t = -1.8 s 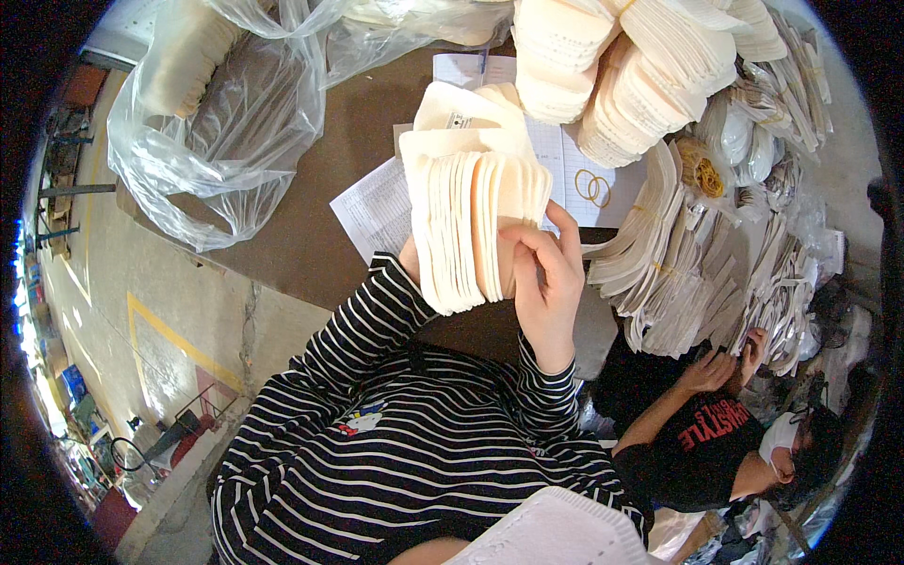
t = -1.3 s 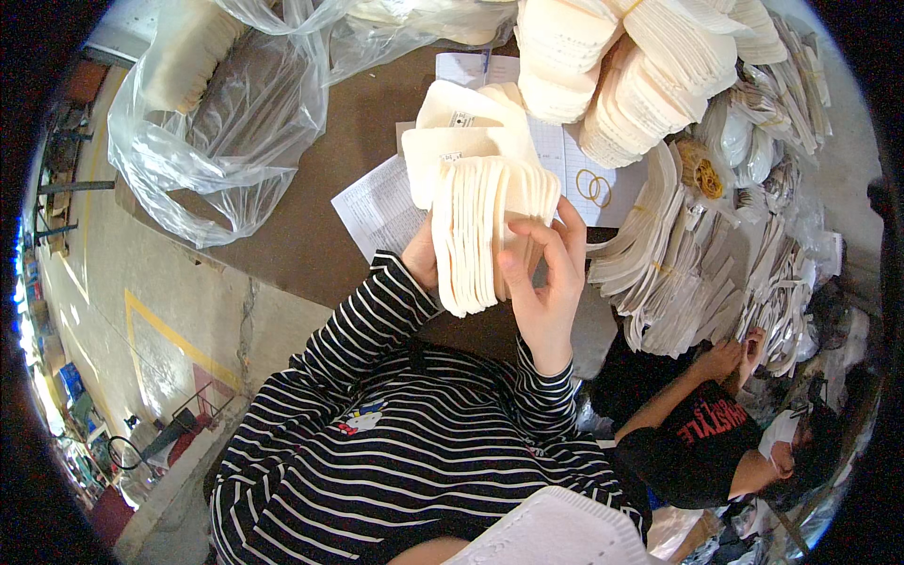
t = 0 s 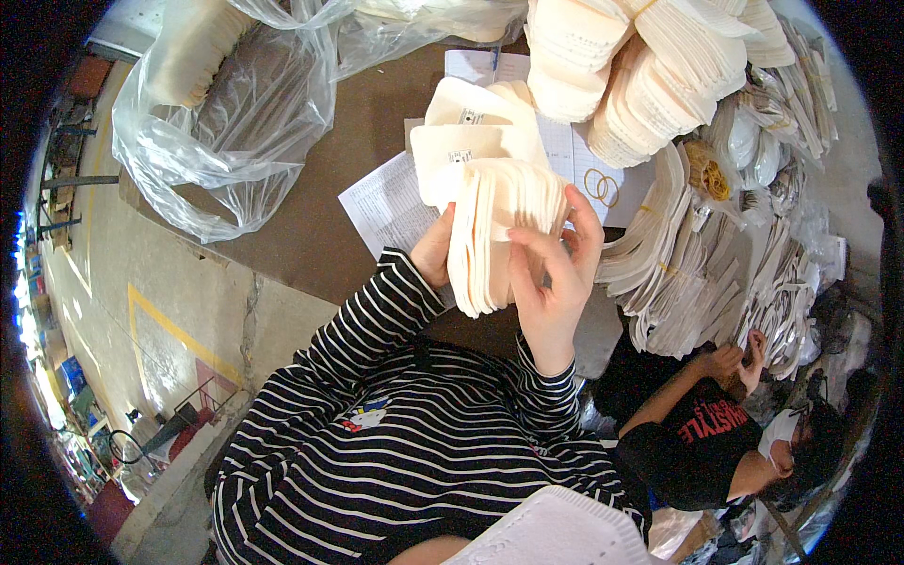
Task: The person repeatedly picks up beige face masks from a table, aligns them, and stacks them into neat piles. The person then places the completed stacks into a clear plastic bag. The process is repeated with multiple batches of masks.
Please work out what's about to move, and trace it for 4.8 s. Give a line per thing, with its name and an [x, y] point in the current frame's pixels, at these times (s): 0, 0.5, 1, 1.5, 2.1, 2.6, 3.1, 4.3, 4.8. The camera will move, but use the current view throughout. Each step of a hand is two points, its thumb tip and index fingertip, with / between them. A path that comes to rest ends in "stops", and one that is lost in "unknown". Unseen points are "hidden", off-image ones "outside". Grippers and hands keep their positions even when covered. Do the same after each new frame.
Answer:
stack of beige fabric pieces: [506, 230] [505, 230] [506, 229] [504, 229] [498, 223] [402, 231] [444, 224] [389, 218] [368, 244]
left hand: [462, 188]/[505, 192] [462, 189]/[503, 192] [457, 194]/[503, 196] [455, 196]/[499, 195] [440, 201]/[491, 192] [365, 246]/[396, 206] [421, 236]/[450, 209] [405, 236]/[387, 184] [328, 221]/[364, 201]
right hand: [506, 252]/[512, 235] [499, 257]/[507, 240] [494, 261]/[504, 242] [490, 261]/[502, 242] [503, 249]/[520, 237] [551, 181]/[573, 158] [454, 277]/[477, 241] [601, 201]/[609, 200] [608, 200]/[617, 201]

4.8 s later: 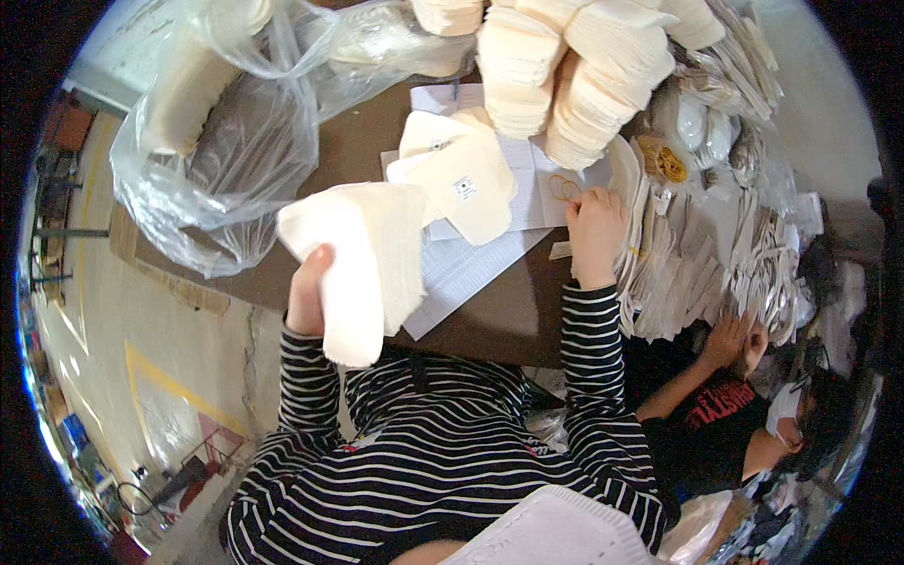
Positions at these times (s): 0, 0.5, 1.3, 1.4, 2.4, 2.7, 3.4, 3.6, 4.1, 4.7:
stack of beige fabric pieces: [360, 266] [410, 280] [462, 291] [441, 267] [439, 327] [444, 279] [455, 287] [599, 217] outside outside
yellow rubber band: [571, 192] [554, 230] [518, 315] [521, 311] [440, 337] [441, 305] [435, 294] [579, 182] hidden hidden
left hand: [323, 245]/[353, 229] [357, 241]/[421, 232] [450, 265]/[464, 253] [421, 233]/[442, 225] [472, 319]/[472, 288] [454, 267]/[443, 230] [408, 332]/[433, 255] [230, 282]/[228, 247] [250, 257]/[254, 237] [217, 176]/[222, 161]
right hand: [576, 204]/[584, 203] [564, 219]/[570, 197] [515, 447]/[489, 435] [536, 451]/[521, 435] [474, 345]/[454, 255] [468, 366]/[452, 342] [460, 316]/[478, 232] [561, 252]/[630, 201] outside [679, 3]/outside

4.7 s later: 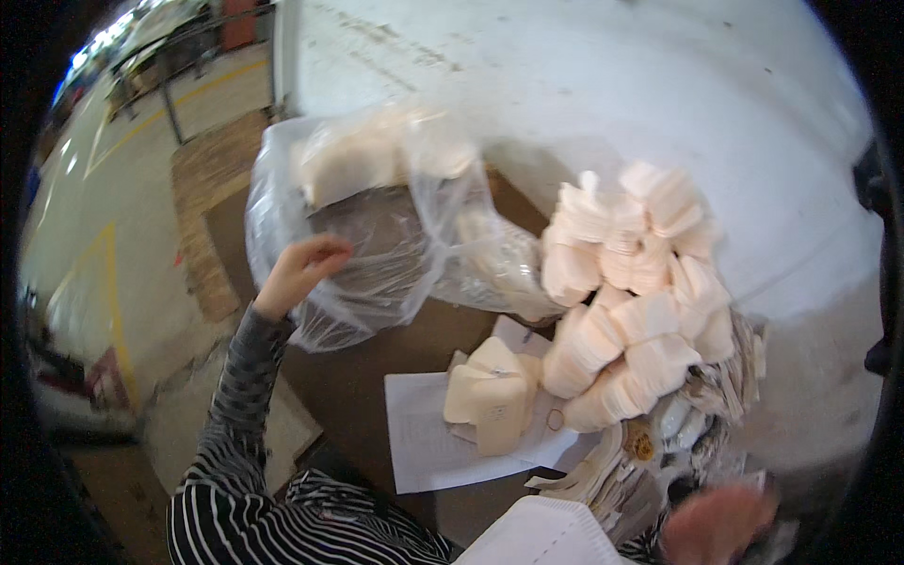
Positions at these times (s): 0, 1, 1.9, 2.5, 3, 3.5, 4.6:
stack of beige fabric pieces: hidden [336, 188] [353, 290] [365, 300] [362, 332] [428, 383] [487, 448]
banded bundle of beige fabric pieces: [353, 162] [368, 171] [381, 245] [395, 251] [385, 257] stops
left hand: [337, 259]/[347, 250] [373, 191]/[371, 170] [360, 308]/[377, 296] [352, 323]/[373, 260] [345, 348]/[361, 307] [413, 408]/[410, 356] [443, 416]/[471, 419]
right hand: [707, 377]/[710, 360] [709, 415]/[706, 390] [390, 354]/[404, 315] [412, 360]/[417, 339] [379, 383]/[386, 319] [414, 448]/[500, 354] [495, 468]/[523, 447]

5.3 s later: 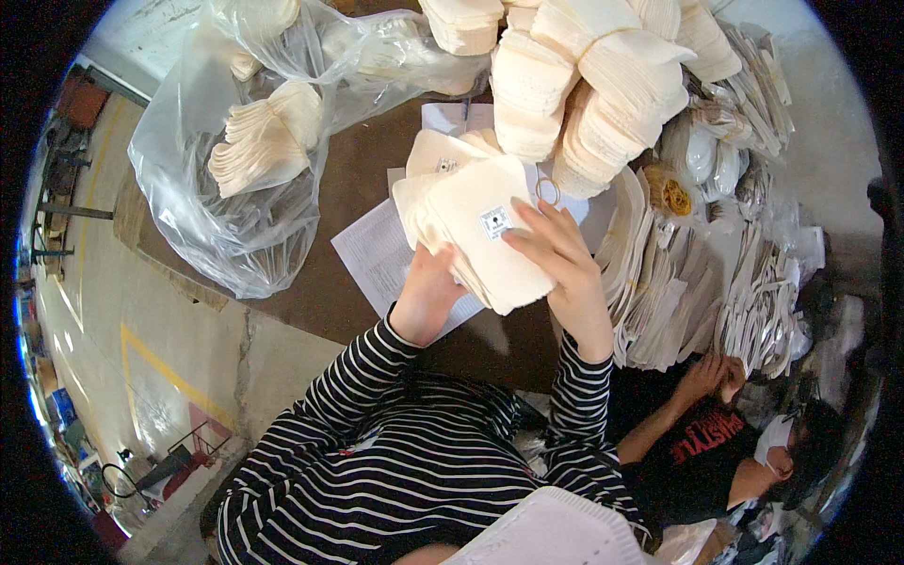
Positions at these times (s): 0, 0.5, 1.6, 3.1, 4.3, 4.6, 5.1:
stack of beige fabric pieces: [483, 233] [489, 191] [465, 204] [456, 214] [464, 322] [464, 313] [461, 308]
left hand: [438, 238]/[457, 214] [474, 224]/[453, 180] [423, 254]/[416, 229] [418, 247]/[410, 227] [442, 327]/[445, 291] [430, 319]/[433, 295] [452, 330]/[460, 286]
right hand: [533, 254]/[515, 233] [509, 226]/[548, 179] [497, 267]/[505, 250] [491, 274]/[493, 260] [491, 336]/[494, 301] [494, 335]/[496, 299] [467, 333]/[473, 293]

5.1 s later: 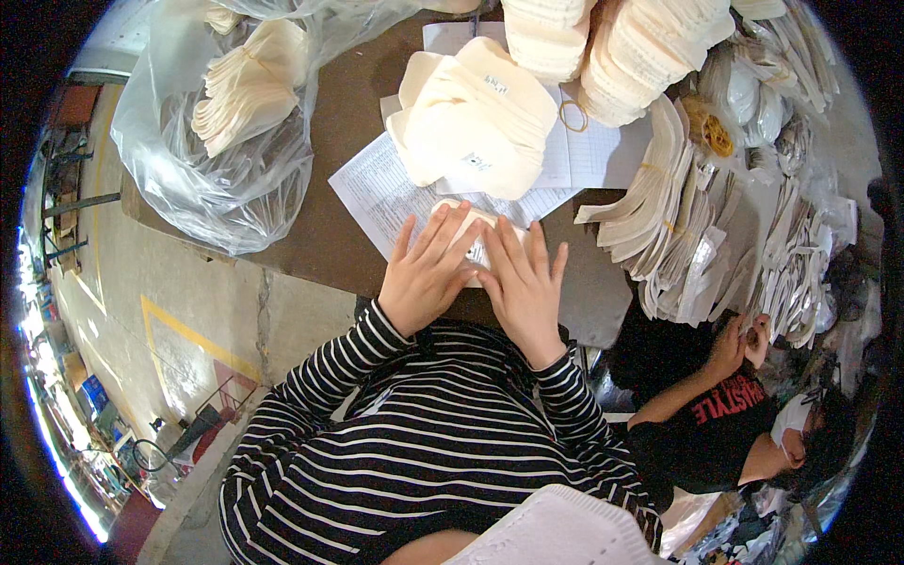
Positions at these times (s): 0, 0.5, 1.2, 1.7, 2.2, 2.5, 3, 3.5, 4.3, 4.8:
left hand: [468, 271]/[475, 222] [449, 154]/[421, 106] [432, 175]/[423, 141] [436, 182]/[423, 152] [431, 183]/[429, 157] [433, 186]/[430, 150] [418, 214]/[425, 188] [460, 259]/[443, 209] [443, 190]/[430, 118] [434, 179]/[419, 126]
right hand: [484, 274]/[490, 229] [514, 192]/[529, 145] [500, 200]/[474, 163] [496, 202]/[468, 171] [490, 201]/[480, 158] [498, 198]/[491, 157] [530, 242]/[531, 196] [476, 284]/[496, 225] [496, 202]/[493, 148] [518, 184]/[513, 136]

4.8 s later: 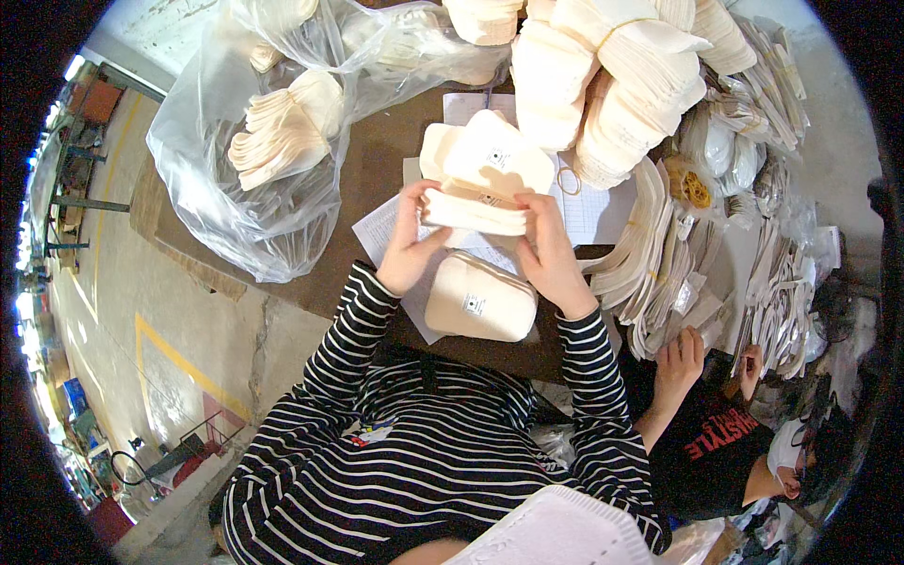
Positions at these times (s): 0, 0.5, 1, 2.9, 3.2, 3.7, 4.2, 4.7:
stack of beige fabric pieces: [479, 299] [484, 281] [481, 300] [477, 321] [492, 286] [490, 293] [473, 303] [532, 296]
left hand: [447, 233]/[437, 183] [435, 271]/[431, 215] [450, 236]/[427, 181] [457, 349]/[450, 274] [462, 339]/[457, 232] [469, 340]/[459, 239] [464, 335]/[458, 256] [418, 273]/[410, 222]
right hand: [520, 240]/[518, 197] [541, 288]/[551, 244] [545, 270]/[559, 237] [498, 369]/[517, 291] [512, 338]/[568, 241] [498, 335]/[541, 257] [482, 340]/[501, 266] [521, 324]/[564, 281]

